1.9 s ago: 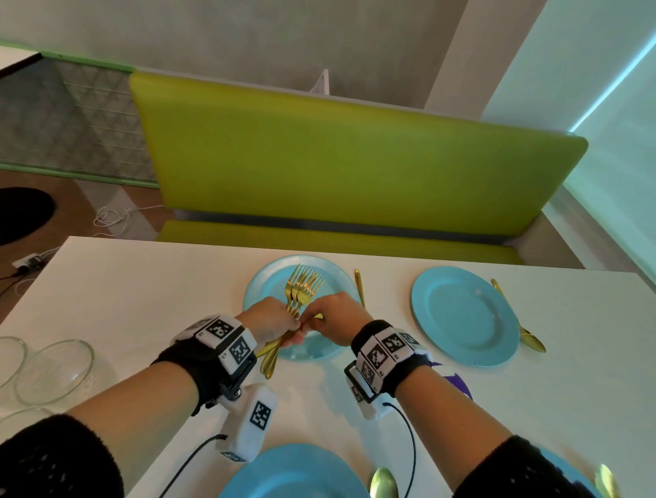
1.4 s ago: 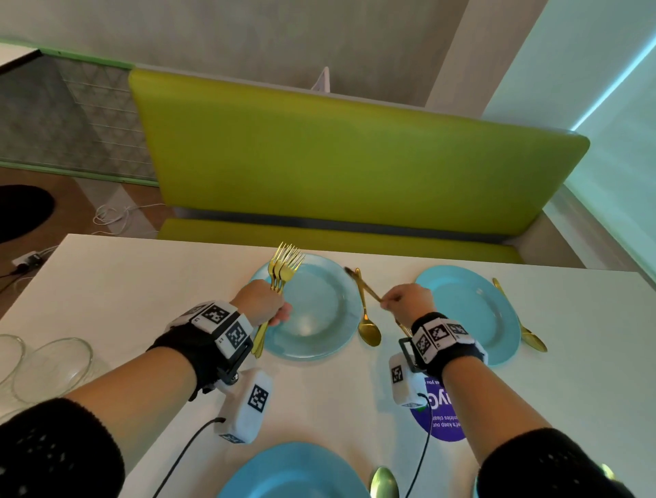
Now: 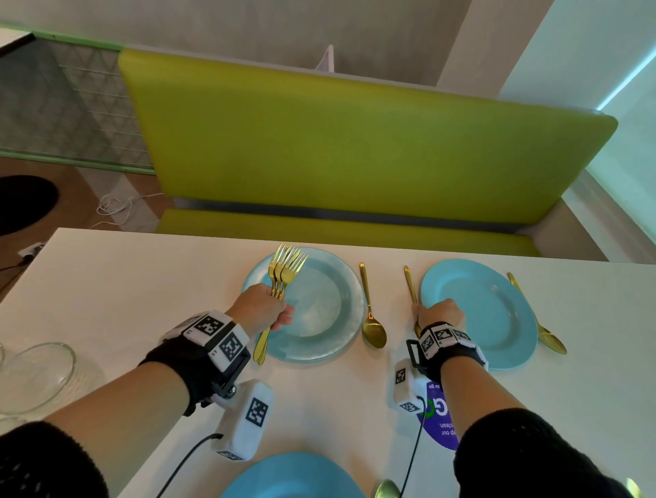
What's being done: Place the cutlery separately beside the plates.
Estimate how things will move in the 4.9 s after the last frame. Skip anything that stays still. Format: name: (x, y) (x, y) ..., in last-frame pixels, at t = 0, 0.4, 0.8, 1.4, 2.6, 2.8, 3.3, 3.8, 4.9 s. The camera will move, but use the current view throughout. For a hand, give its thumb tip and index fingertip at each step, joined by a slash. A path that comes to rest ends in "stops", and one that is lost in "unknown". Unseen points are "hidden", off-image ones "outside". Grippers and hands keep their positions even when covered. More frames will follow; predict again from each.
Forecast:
gold fork: hidden hidden hidden (110, 468) (206, 301) (222, 299) (219, 292) (230, 290) (234, 299)
gold fork: (275, 300) (279, 310) (256, 360) (74, 445) (103, 284) (108, 279) (120, 283) (130, 283) (173, 414)
left hand: (279, 300)/(284, 300) (284, 315)/(289, 316) (252, 371)/(261, 378) (63, 481)/(87, 491) (109, 276)/(118, 283) (112, 269)/(122, 277) (123, 274)/(132, 279) (134, 274)/(143, 280) (170, 422)/(193, 421)
right hand: (414, 305)/(433, 313) (425, 304)/(436, 312) (315, 350)/(320, 343) (86, 468)/(100, 446) (217, 293)/(214, 313) (225, 298)/(231, 303) (223, 301)/(223, 305) (236, 298)/(239, 303) (162, 439)/(167, 429)

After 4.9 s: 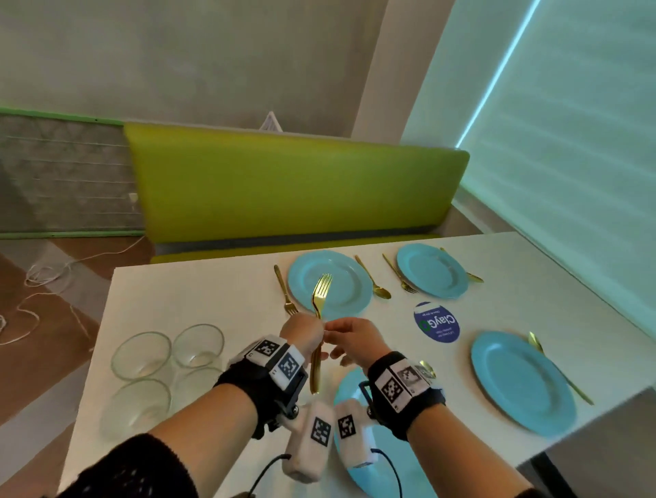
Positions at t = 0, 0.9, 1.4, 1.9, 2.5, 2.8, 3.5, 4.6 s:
gold fork: hidden (454, 381) (473, 393) (467, 389) (473, 388) (474, 388) (483, 396) (483, 396)
gold fork: (318, 327) (441, 383) (428, 368) (426, 372) (424, 376) (423, 377) (414, 397) (316, 453)
left hand: (322, 327)/(327, 329) (451, 382)/(452, 383) (441, 367)/(438, 366) (441, 369)/(436, 370) (440, 375)/(434, 373) (436, 375)/(435, 375) (419, 385)/(421, 392) (243, 463)/(244, 471)
right hand: (322, 335)/(320, 332) (458, 397)/(458, 392) (482, 399)/(474, 396) (481, 403)/(482, 403) (479, 400)/(495, 397) (481, 399)/(497, 395) (423, 401)/(432, 406) (325, 463)/(326, 461)

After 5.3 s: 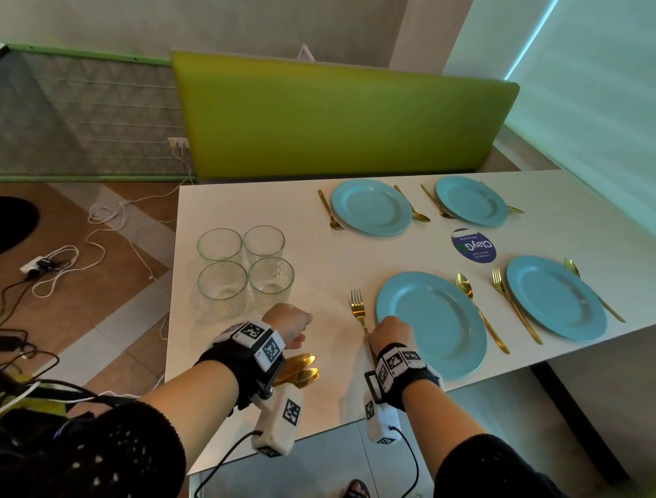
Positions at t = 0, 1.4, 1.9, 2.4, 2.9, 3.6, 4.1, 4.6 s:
gold fork: (365, 327) (386, 349) (379, 332) stops
gold knife: hidden hidden hidden hidden hidden (339, 336) (357, 336) (351, 329)
gold knife: (292, 371) (263, 380) (260, 371) (264, 366) (262, 351) (335, 333) (309, 320) (312, 319)
left hand: (310, 314)/(309, 321) (241, 396)/(242, 367) (233, 372)/(237, 370) (241, 365)/(250, 352) (227, 412)/(243, 379) (339, 341)/(339, 348) (312, 328)/(317, 333) (316, 328)/(320, 333)
right hand: (373, 336)/(380, 336) (382, 335)/(394, 335) (375, 350)/(383, 349) (361, 352)/(366, 354) (351, 352)/(357, 356) (337, 336)/(331, 341) (352, 336)/(353, 344) (355, 340)/(359, 344)

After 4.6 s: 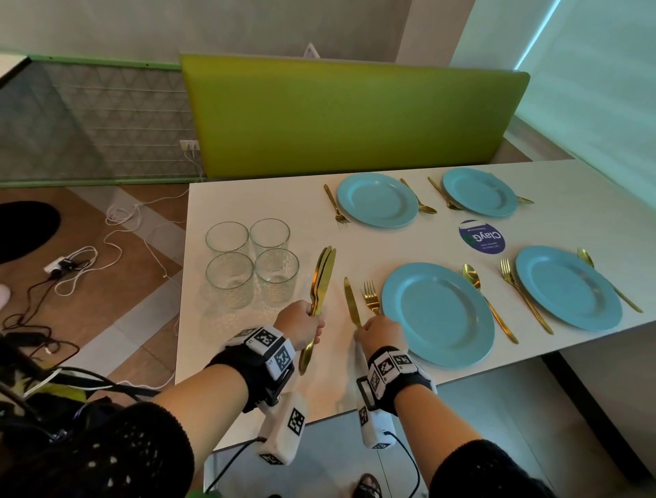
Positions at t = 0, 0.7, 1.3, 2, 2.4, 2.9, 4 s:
gold knife: (356, 318) (357, 323) (364, 314) (366, 314) (373, 328) (373, 328) (364, 311)
gold knife: (316, 307) (319, 311) (318, 310) (320, 310) (328, 310) (341, 311) (327, 311)
left hand: (321, 316)/(324, 321) (321, 318)/(327, 323) (320, 316)/(324, 316) (324, 317)/(326, 319) (332, 317)/(333, 317) (344, 317)/(346, 320) (328, 318)/(330, 318)
right hand: (360, 329)/(364, 333) (369, 338)/(366, 343) (377, 327)/(374, 330) (380, 327)/(377, 332) (395, 329)/(392, 338) (398, 338)/(388, 339) (378, 329)/(371, 330)

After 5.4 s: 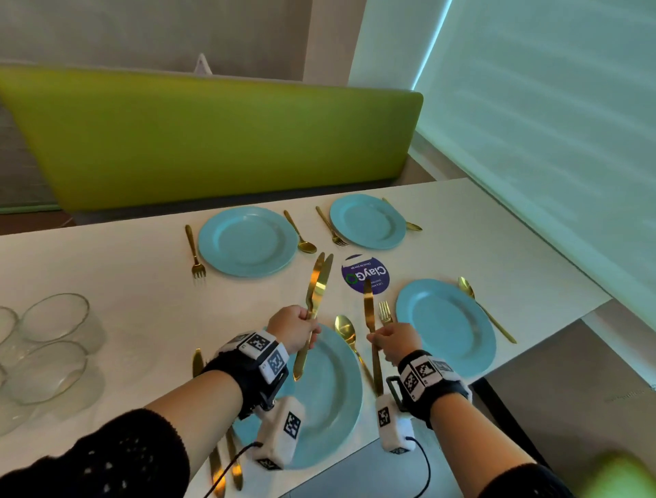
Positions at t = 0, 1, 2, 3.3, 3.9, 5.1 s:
gold knife: (372, 335) (372, 333) (374, 331) (388, 337) stops
gold knife: hidden hidden hidden (293, 297) (320, 222) (315, 216)
gold knife: (312, 314) (342, 307) (346, 308) (268, 303) (224, 250) (221, 249)
left hand: (316, 322)/(318, 326) (347, 310)/(348, 313) (351, 310)/(354, 313) (269, 303)/(280, 318) (228, 254)/(235, 252) (225, 248)/(229, 249)
right hand: (368, 335)/(372, 346) (393, 343)/(391, 347) (396, 340)/(394, 343) (284, 331)/(276, 329) (333, 233)/(336, 237) (327, 222)/(328, 228)

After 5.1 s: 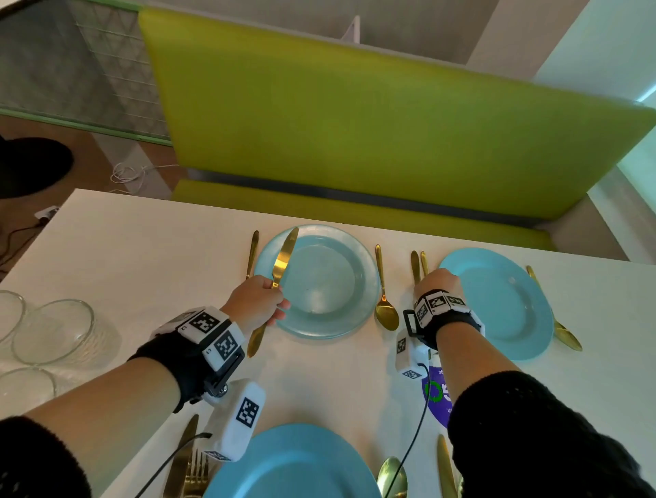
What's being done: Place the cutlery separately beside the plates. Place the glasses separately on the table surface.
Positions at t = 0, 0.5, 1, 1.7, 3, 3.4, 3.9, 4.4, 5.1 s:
gold knife: (416, 272) (417, 277) (419, 301) stops
gold knife: (273, 290) (271, 299) (268, 334) outside (212, 256) (214, 254) (217, 251) (219, 248) (139, 317)
left hand: (278, 289)/(282, 292) (275, 299)/(280, 302) (272, 333)/(278, 338) (37, 488)/(105, 427) (69, 223)/(72, 218) (80, 221)/(88, 215) (81, 223)/(89, 216) (57, 226)/(65, 219) outside
right hand: (430, 286)/(428, 293) (432, 286)/(430, 293) (340, 310)/(330, 296) (32, 488)/(59, 459) (229, 272)/(228, 282) unknown

